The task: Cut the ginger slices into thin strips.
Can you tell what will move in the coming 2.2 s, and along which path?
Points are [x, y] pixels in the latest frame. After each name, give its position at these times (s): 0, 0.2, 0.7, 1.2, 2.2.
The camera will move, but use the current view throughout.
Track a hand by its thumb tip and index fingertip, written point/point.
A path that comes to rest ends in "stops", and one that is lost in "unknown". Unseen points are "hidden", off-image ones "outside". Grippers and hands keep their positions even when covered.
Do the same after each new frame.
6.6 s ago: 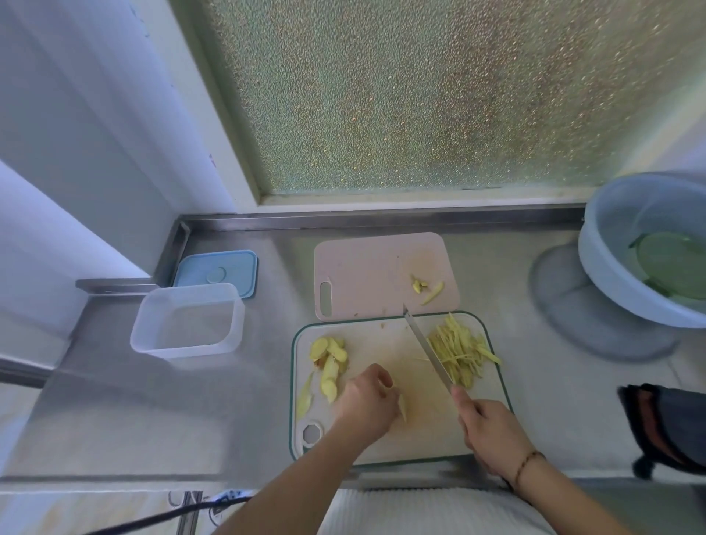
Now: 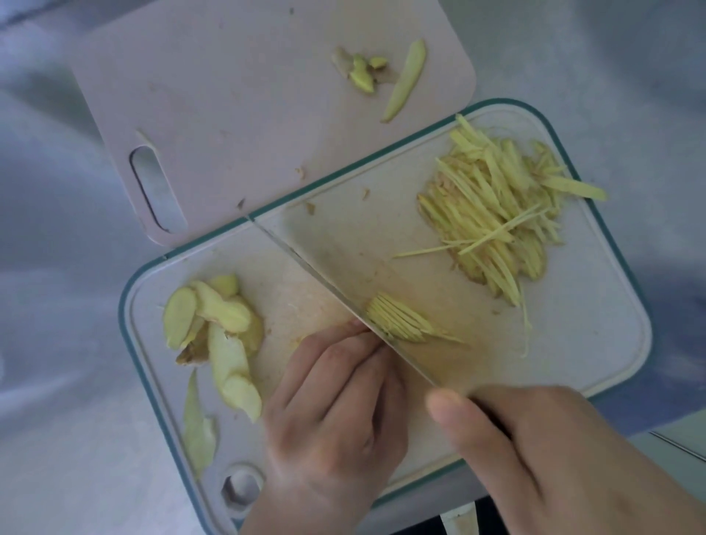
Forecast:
kitchen knife with black handle: hidden [361, 302] [461, 301] [447, 364] [485, 337]
small stack of ginger slices: hidden [401, 321] [482, 263] hidden hidden
bunch of round ginger slices: [204, 309] [204, 309] [204, 309] [200, 319] [369, 324]

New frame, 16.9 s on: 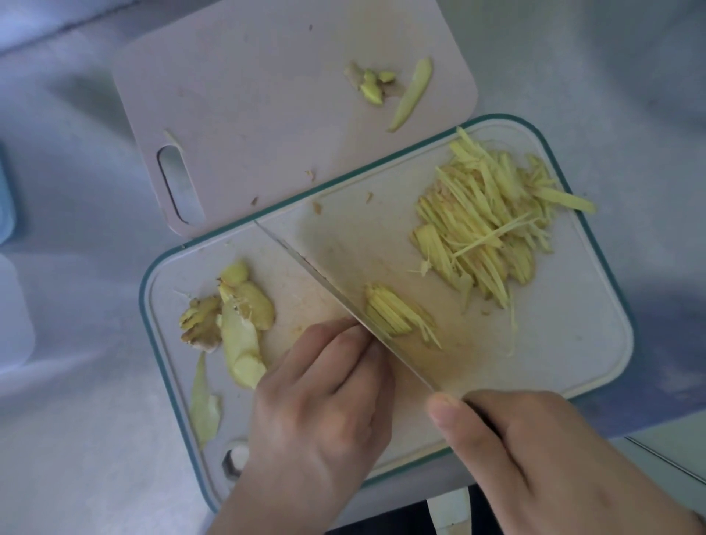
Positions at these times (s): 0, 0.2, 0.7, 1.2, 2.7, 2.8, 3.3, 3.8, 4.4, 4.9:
kitchen knife with black handle: hidden [392, 346] [455, 279] [527, 351] [505, 296] [517, 292] [531, 305] [532, 301] [503, 290] [529, 297]
bunch of round ginger slices: hidden [396, 314] [470, 227] hidden hidden hidden hidden hidden hidden hidden
oval ginger slice: [239, 339] [239, 339] [239, 339] [239, 339] [302, 344] [356, 330] [359, 339] stops
long tapered ginger slice: [204, 406] [204, 406] [204, 406] [204, 406] [204, 406] [204, 406] [204, 405] [204, 405] [236, 393] [360, 306]

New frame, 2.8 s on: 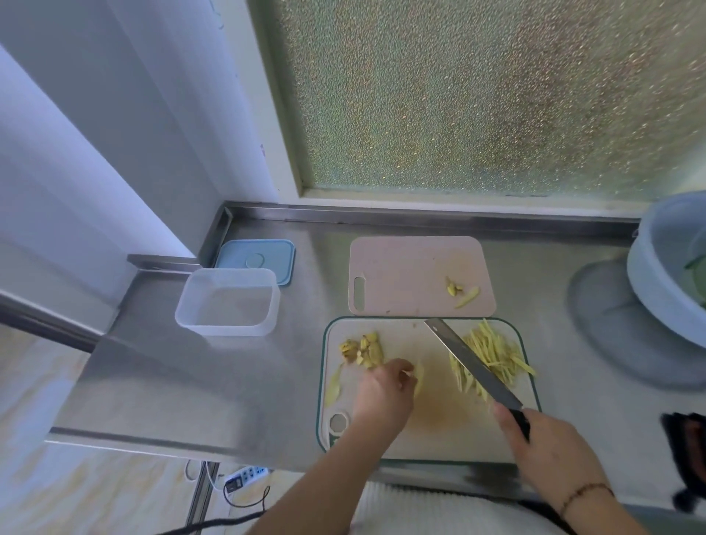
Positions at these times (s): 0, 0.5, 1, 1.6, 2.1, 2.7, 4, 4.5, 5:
kitchen knife with black handle: [483, 375] [487, 380] [487, 379] [480, 376] [488, 381] [466, 390] [449, 387] [441, 376] hidden
oval ginger slice: [417, 377] [417, 382] [417, 382] [417, 382] [417, 382] [429, 392] hidden [441, 376] [440, 371]
long tapered ginger slice: [333, 387] [333, 387] [333, 387] [351, 387] [416, 376] [427, 390] hidden hidden hidden
left hand: [405, 374]/[409, 367] [343, 360]/[335, 346] [324, 392]/[325, 379] [351, 385]/[346, 378] [406, 375]/[409, 368] [405, 397]/[422, 382] [428, 397]/[433, 392] [431, 389]/[433, 387] [434, 389]/[437, 386]
right hand: [500, 403]/[515, 435] [507, 412]/[522, 446] [510, 407]/[526, 446] [499, 406]/[519, 442] [508, 415]/[526, 450] [488, 416]/[506, 465] [490, 414]/[473, 444] [471, 391]/[468, 436] unknown

